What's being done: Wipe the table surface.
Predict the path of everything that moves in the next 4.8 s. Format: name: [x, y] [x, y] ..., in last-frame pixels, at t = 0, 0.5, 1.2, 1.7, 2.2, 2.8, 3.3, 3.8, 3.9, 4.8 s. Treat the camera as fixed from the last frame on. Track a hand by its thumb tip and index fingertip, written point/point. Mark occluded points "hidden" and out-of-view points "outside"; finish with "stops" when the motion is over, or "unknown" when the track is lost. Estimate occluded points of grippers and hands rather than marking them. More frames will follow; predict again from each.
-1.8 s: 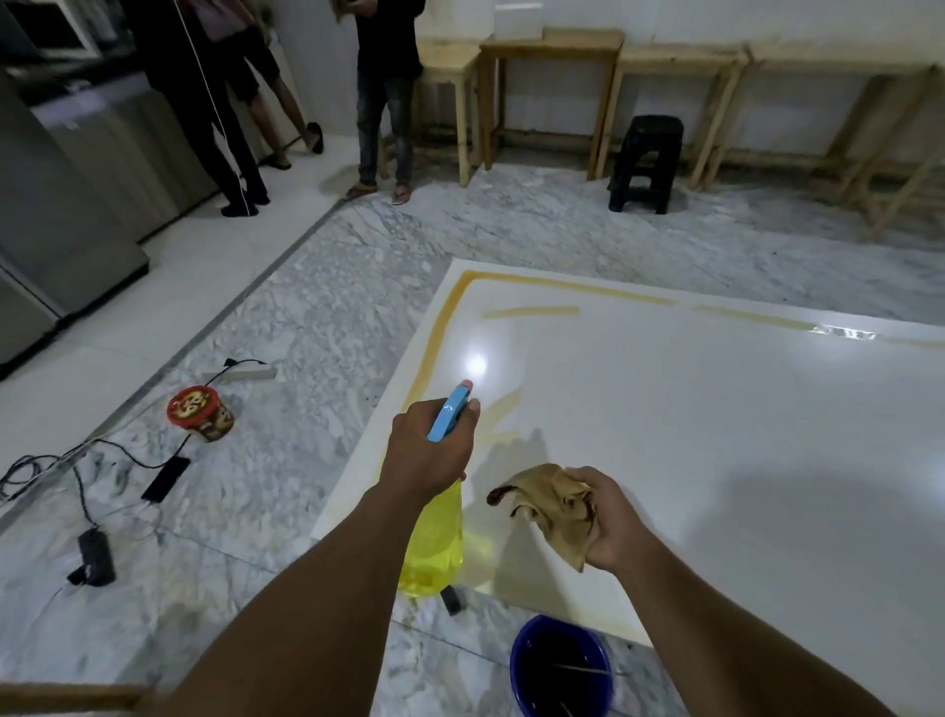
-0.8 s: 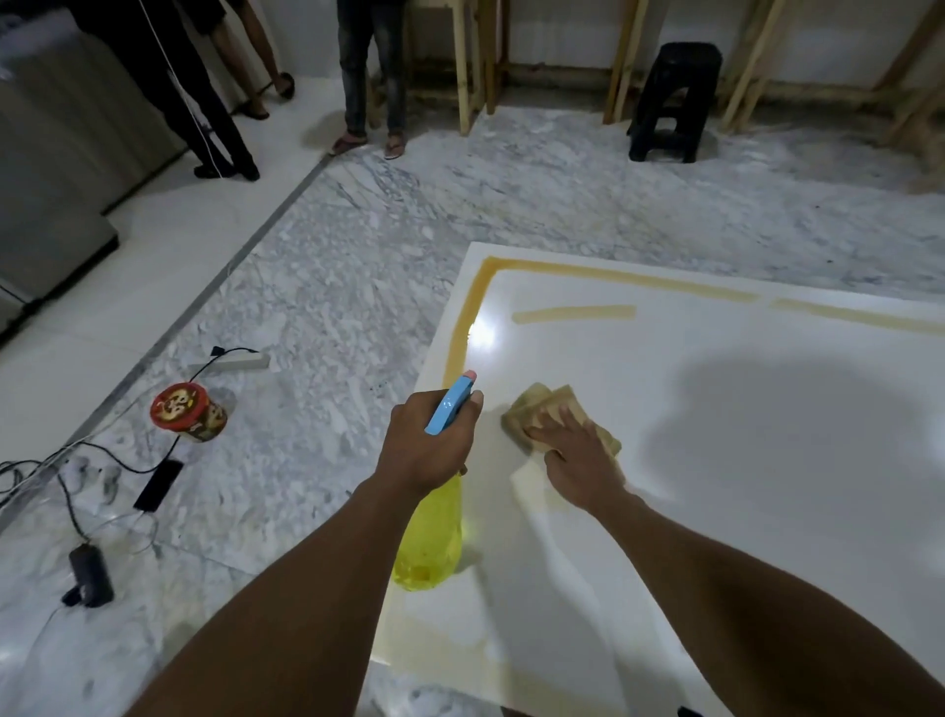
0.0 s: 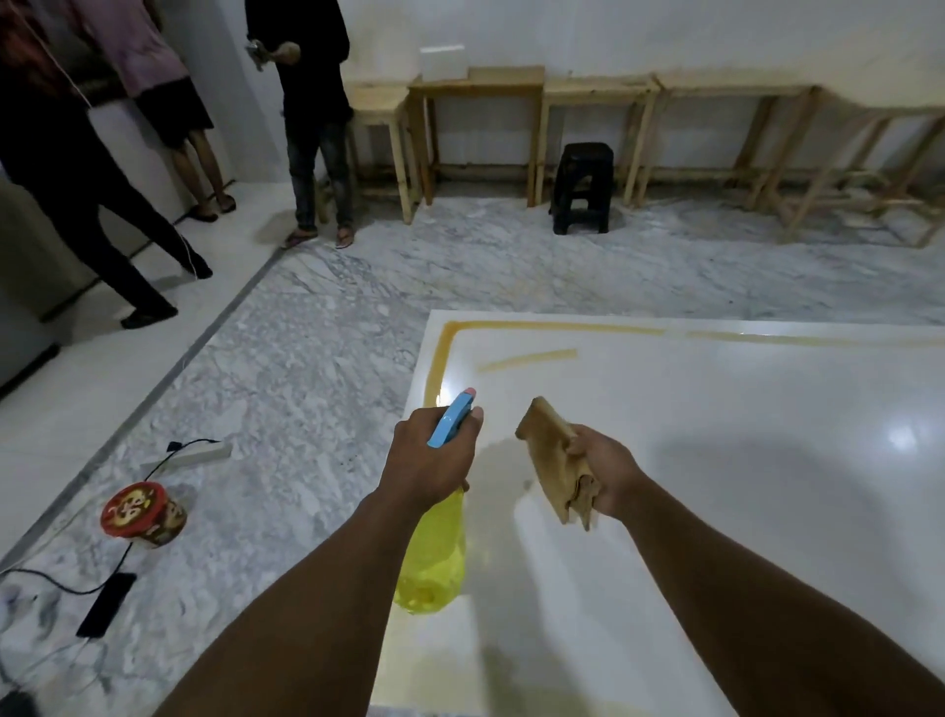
yellow spray bottle with blue trigger head: [437, 512] [462, 365] [455, 381] [430, 386] [414, 382] [347, 501] [281, 679] [353, 556] [368, 532] [314, 409]
tan cleaning cloth: [558, 461] [552, 317] [527, 405] [521, 343] [496, 355] [449, 524] [434, 538] [475, 450] [484, 435] [446, 371]
left hand: [477, 408]/[479, 420] [491, 302]/[494, 307] [478, 318]/[484, 323] [450, 317]/[452, 329] [433, 320]/[437, 327] [379, 397]/[379, 424] [360, 550]/[354, 560] [431, 477]/[389, 507] [445, 460]/[409, 486] [370, 349]/[351, 372]
right hand: [576, 455]/[554, 438] [575, 321]/[554, 310] [531, 430]/[512, 420] [526, 337]/[517, 332] [501, 377]/[475, 363] [470, 523]/[442, 521] [449, 527]/[430, 491] [488, 436]/[467, 419] [496, 417]/[477, 403] [459, 357]/[440, 359]

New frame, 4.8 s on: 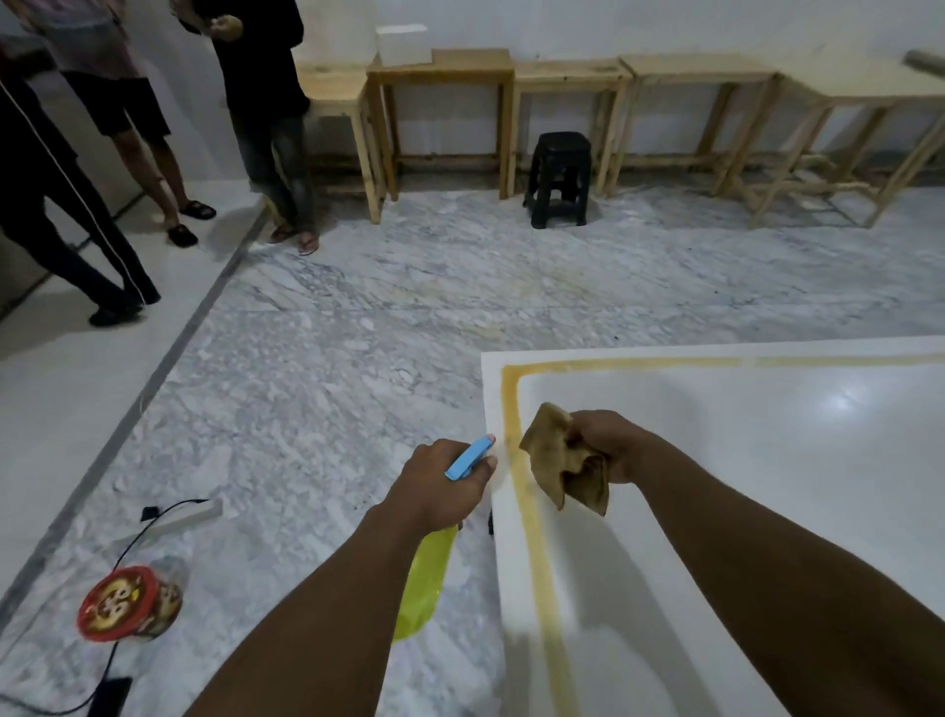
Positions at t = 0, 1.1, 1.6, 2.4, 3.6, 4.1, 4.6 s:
yellow spray bottle with blue trigger head: [436, 543] [399, 476] [395, 504] [424, 651] [377, 541] [380, 436] [387, 448]
tan cleaning cloth: [564, 458] [495, 359] [512, 420] [545, 664] [495, 500] [491, 383] [485, 360]
left hand: [489, 453]/[469, 485] [447, 417]/[427, 439] [445, 440]/[424, 464] [488, 561]/[470, 584] [446, 479]/[432, 500] [439, 398]/[411, 408] [433, 406]/[412, 419]
right hand: [577, 440]/[555, 444] [478, 374]/[489, 348] [491, 443]/[503, 415] outside/[532, 658] [514, 486]/[487, 481] [504, 363]/[489, 368] [467, 375]/[474, 360]

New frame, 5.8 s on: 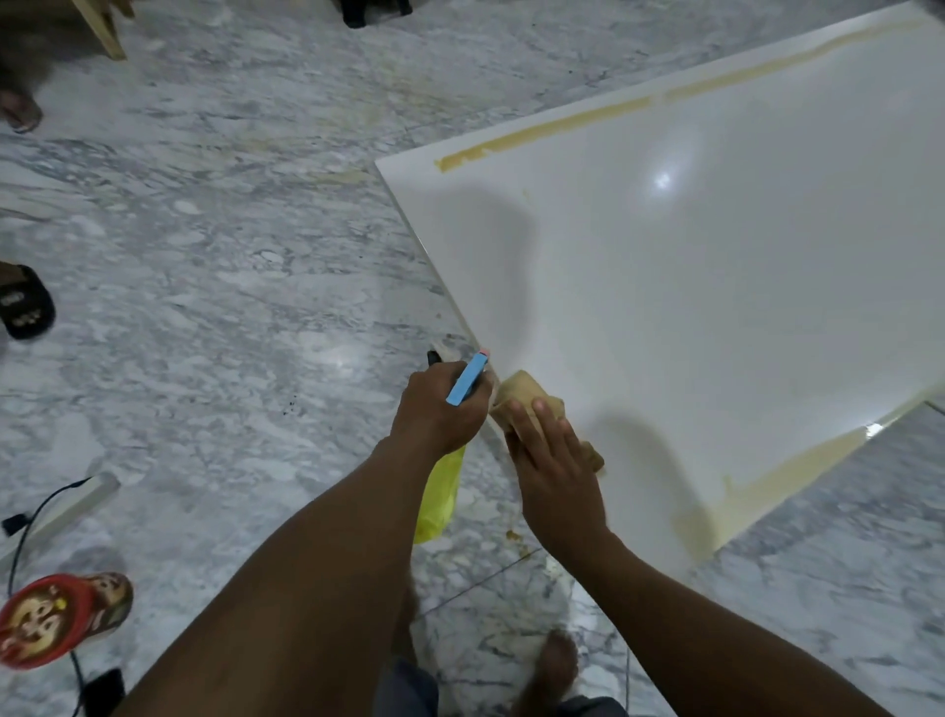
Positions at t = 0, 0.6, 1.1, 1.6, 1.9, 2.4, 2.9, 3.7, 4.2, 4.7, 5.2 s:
yellow spray bottle with blue trigger head: [447, 460] [513, 488] [559, 440] [559, 428] [654, 497] [772, 635] outside [928, 673] [886, 663] outside outside
tan cleaning cloth: [532, 411] [569, 483] [684, 412] [620, 318] [610, 354] [665, 454] [737, 523] [689, 563] [661, 555] [746, 507] [861, 427]
left hand: [488, 370]/[477, 399] [563, 397]/[537, 430] [613, 330]/[601, 340] [585, 326]/[574, 355] [636, 377]/[634, 422] [726, 512]/[727, 554] [826, 600]/[868, 667] [850, 613]/[861, 639] [807, 605]/[827, 632] [874, 536]/[904, 560] outside
right hand: [542, 463]/[516, 425] [591, 529]/[569, 478] [710, 363]/[659, 387] [623, 283]/[603, 310] [612, 322]/[581, 363] [663, 426]/[633, 460] [734, 500]/[709, 532] [715, 548]/[670, 559] [684, 576]/[637, 580] [773, 521]/[728, 527] [886, 443]/[847, 447]

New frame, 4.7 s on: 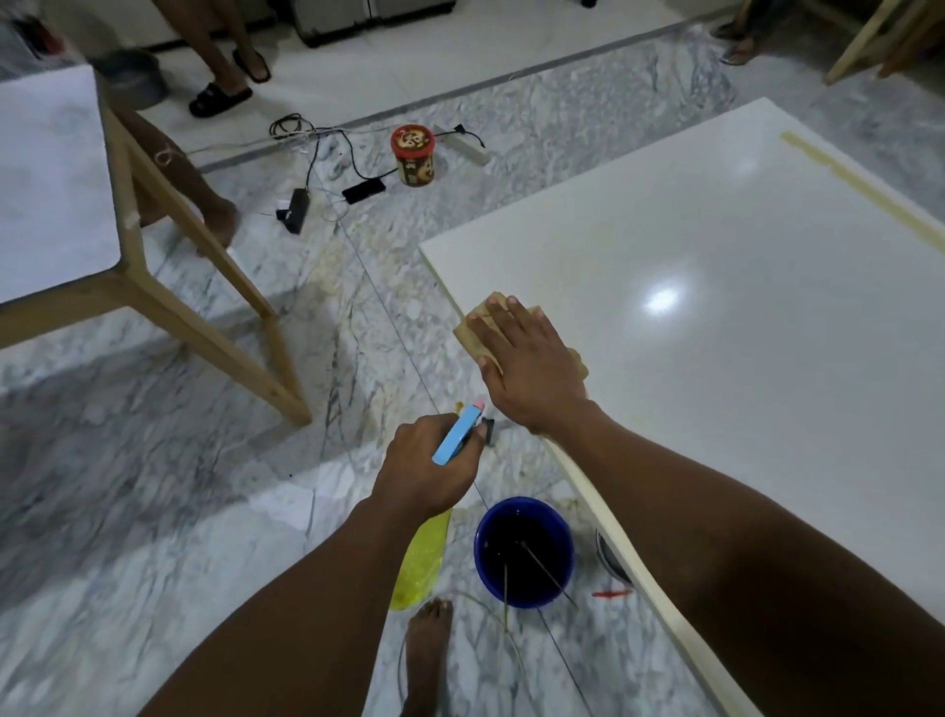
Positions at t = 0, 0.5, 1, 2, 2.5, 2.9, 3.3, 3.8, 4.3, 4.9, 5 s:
yellow spray bottle with blue trigger head: [434, 519] outside outside outside hidden hidden hidden hidden hidden outside outside
tan cleaning cloth: [499, 334] [605, 483] [680, 610] outside outside outside outside hidden hidden outside outside
left hand: [481, 424]/[458, 459] [593, 605]/[582, 645] outside outside unknown
right hand: [488, 359]/[481, 318] [590, 516]/[576, 458] [664, 645]/[651, 577] outside outside outside outside unknown

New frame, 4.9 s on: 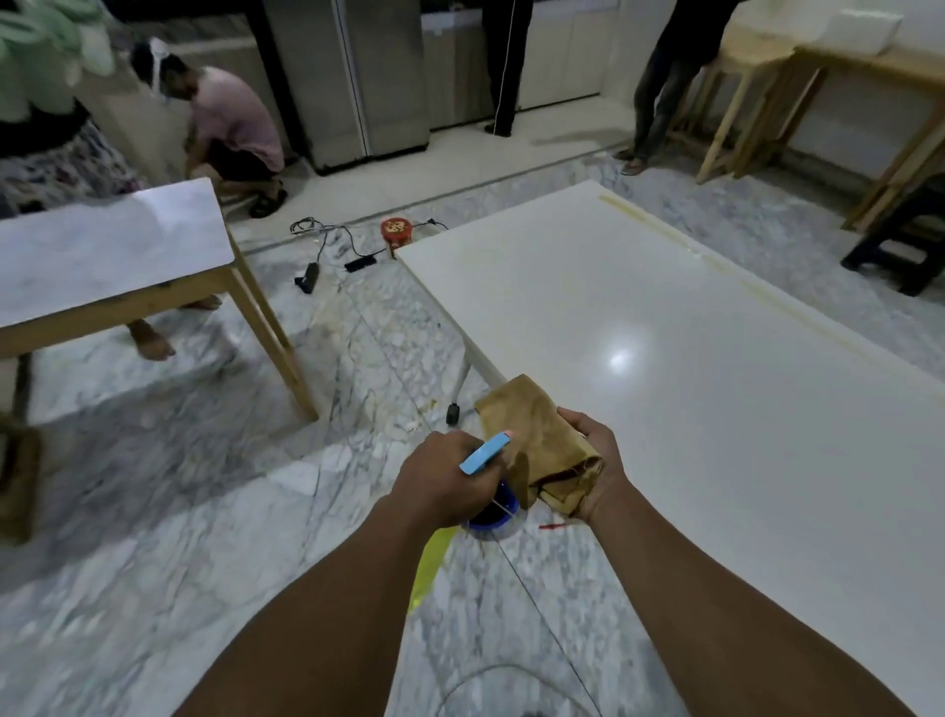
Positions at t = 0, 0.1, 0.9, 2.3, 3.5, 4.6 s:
yellow spray bottle with blue trigger head: [444, 532] [423, 498] [368, 317] [431, 441] [440, 373] [467, 508]
tan cleaning cloth: [539, 444] [513, 414] [391, 226] [487, 353] [497, 314] [526, 421]
left hand: [502, 449]/[473, 483] [475, 421]/[452, 451] [385, 277]/[374, 293] [461, 381]/[454, 404] [466, 330]/[453, 346] [503, 439]/[487, 467]
right hand: [556, 413]/[532, 424] [530, 385]/[509, 393] [401, 236]/[396, 227] [497, 364]/[491, 345] [504, 329]/[497, 319] [527, 395]/[512, 408]

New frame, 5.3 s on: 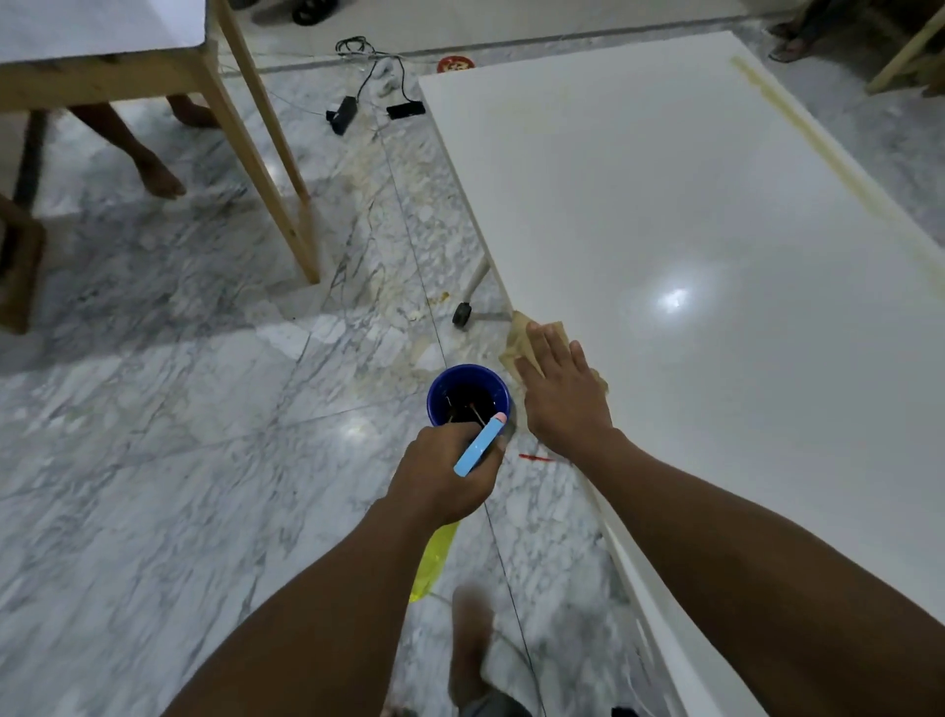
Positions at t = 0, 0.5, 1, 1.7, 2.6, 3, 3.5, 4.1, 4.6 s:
yellow spray bottle with blue trigger head: [444, 526] outside outside outside outside outside outside outside outside
tan cleaning cloth: [534, 352] [642, 601] outside outside outside outside outside outside outside
left hand: [499, 438]/[481, 468] outside outside outside unknown
right hand: [529, 393]/[521, 352] [655, 661]/[628, 602] outside outside unknown

